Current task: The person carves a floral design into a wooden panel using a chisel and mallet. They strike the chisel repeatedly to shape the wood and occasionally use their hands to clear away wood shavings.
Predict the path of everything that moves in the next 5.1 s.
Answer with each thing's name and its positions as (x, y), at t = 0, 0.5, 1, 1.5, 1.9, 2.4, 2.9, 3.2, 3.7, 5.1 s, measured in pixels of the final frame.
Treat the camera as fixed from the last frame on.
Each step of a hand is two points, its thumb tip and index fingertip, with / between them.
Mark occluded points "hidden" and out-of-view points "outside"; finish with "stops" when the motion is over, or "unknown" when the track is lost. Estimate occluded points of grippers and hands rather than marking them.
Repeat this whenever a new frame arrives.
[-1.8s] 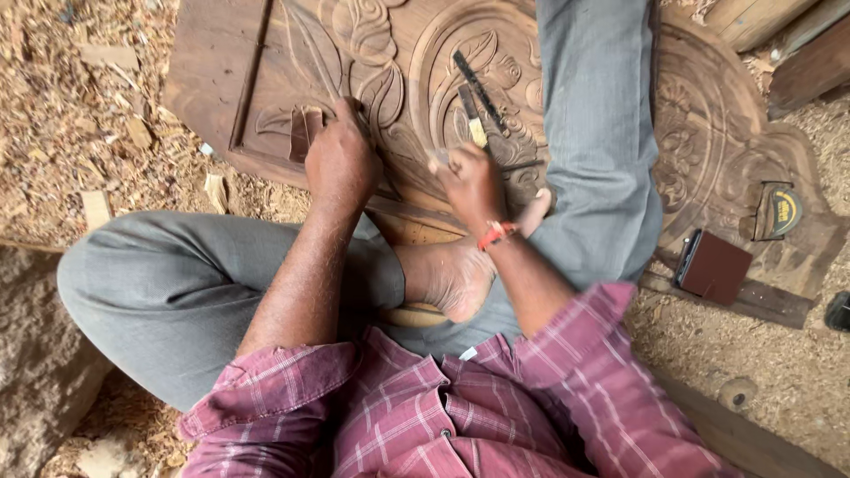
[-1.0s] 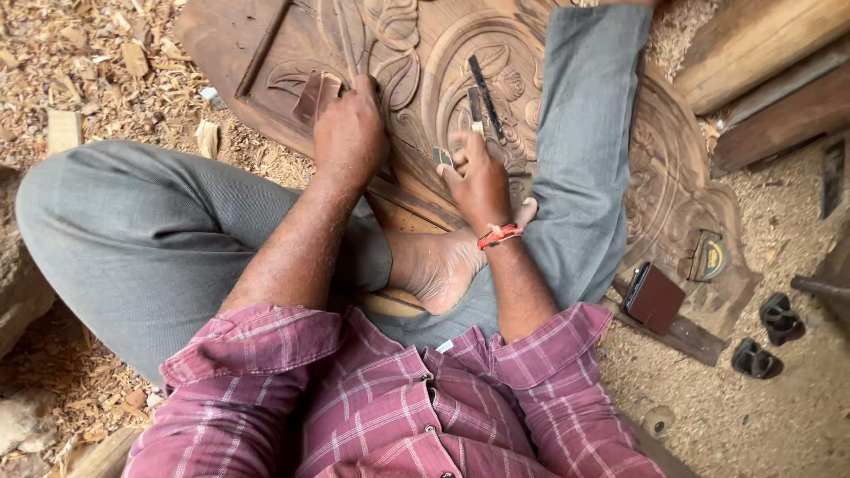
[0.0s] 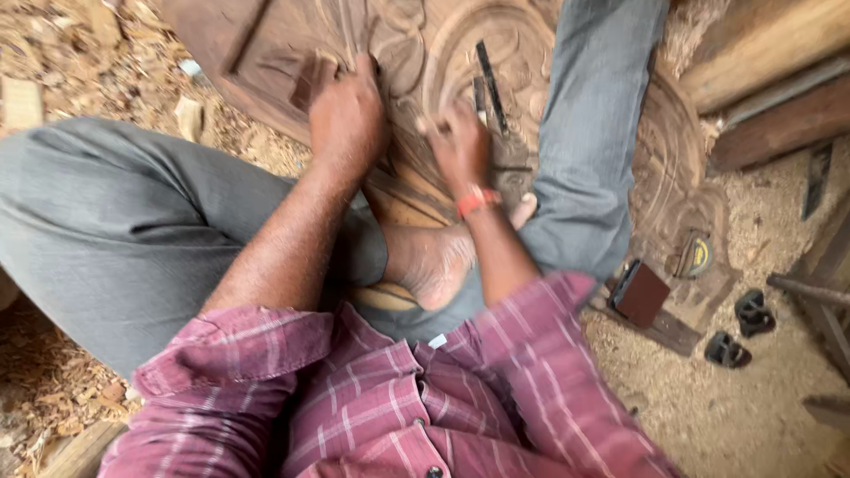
small flat metal scraper: (430, 123) (427, 112) (438, 149) (436, 132) (427, 127) (425, 106) (432, 131) (420, 101) (429, 121) (450, 169)
left hand: (367, 101)/(363, 82) (368, 105)/(365, 84) (372, 106)/(369, 82) (376, 109)/(372, 91) (371, 104)/(367, 83) (366, 103)/(361, 77) (366, 95)/(363, 69) (372, 102)/(362, 72) (367, 92)/(365, 66) (371, 97)/(367, 53)
right hand: (425, 122)/(436, 124) (422, 115)/(433, 115) (429, 149)/(443, 148) (426, 133)/(444, 128) (423, 129)/(435, 128) (416, 106)/(430, 106) (419, 131)/(439, 129) (412, 105)/(423, 95) (421, 122)/(428, 123) (451, 174)/(455, 168)

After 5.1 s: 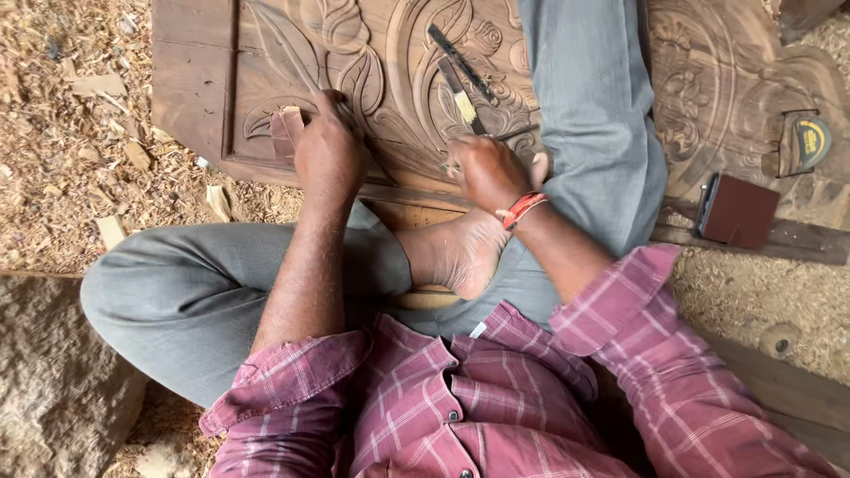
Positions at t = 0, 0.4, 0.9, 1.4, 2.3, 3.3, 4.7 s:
small flat metal scraper: (452, 165) (393, 138) (389, 135) (393, 143) (421, 177) (362, 150) (379, 154)
left hand: (352, 133)/(332, 98) (347, 133)/(334, 95) (352, 136)/(331, 96) (354, 135)/(336, 97) (280, 113)/(272, 90) (235, 102)/(210, 90) (247, 114)/(230, 93)
right hand: (454, 169)/(456, 162) (400, 137)/(399, 137) (394, 139)/(395, 132) (399, 143)/(400, 138) (431, 183)/(426, 174) (365, 153)/(363, 144) (377, 151)/(383, 141)

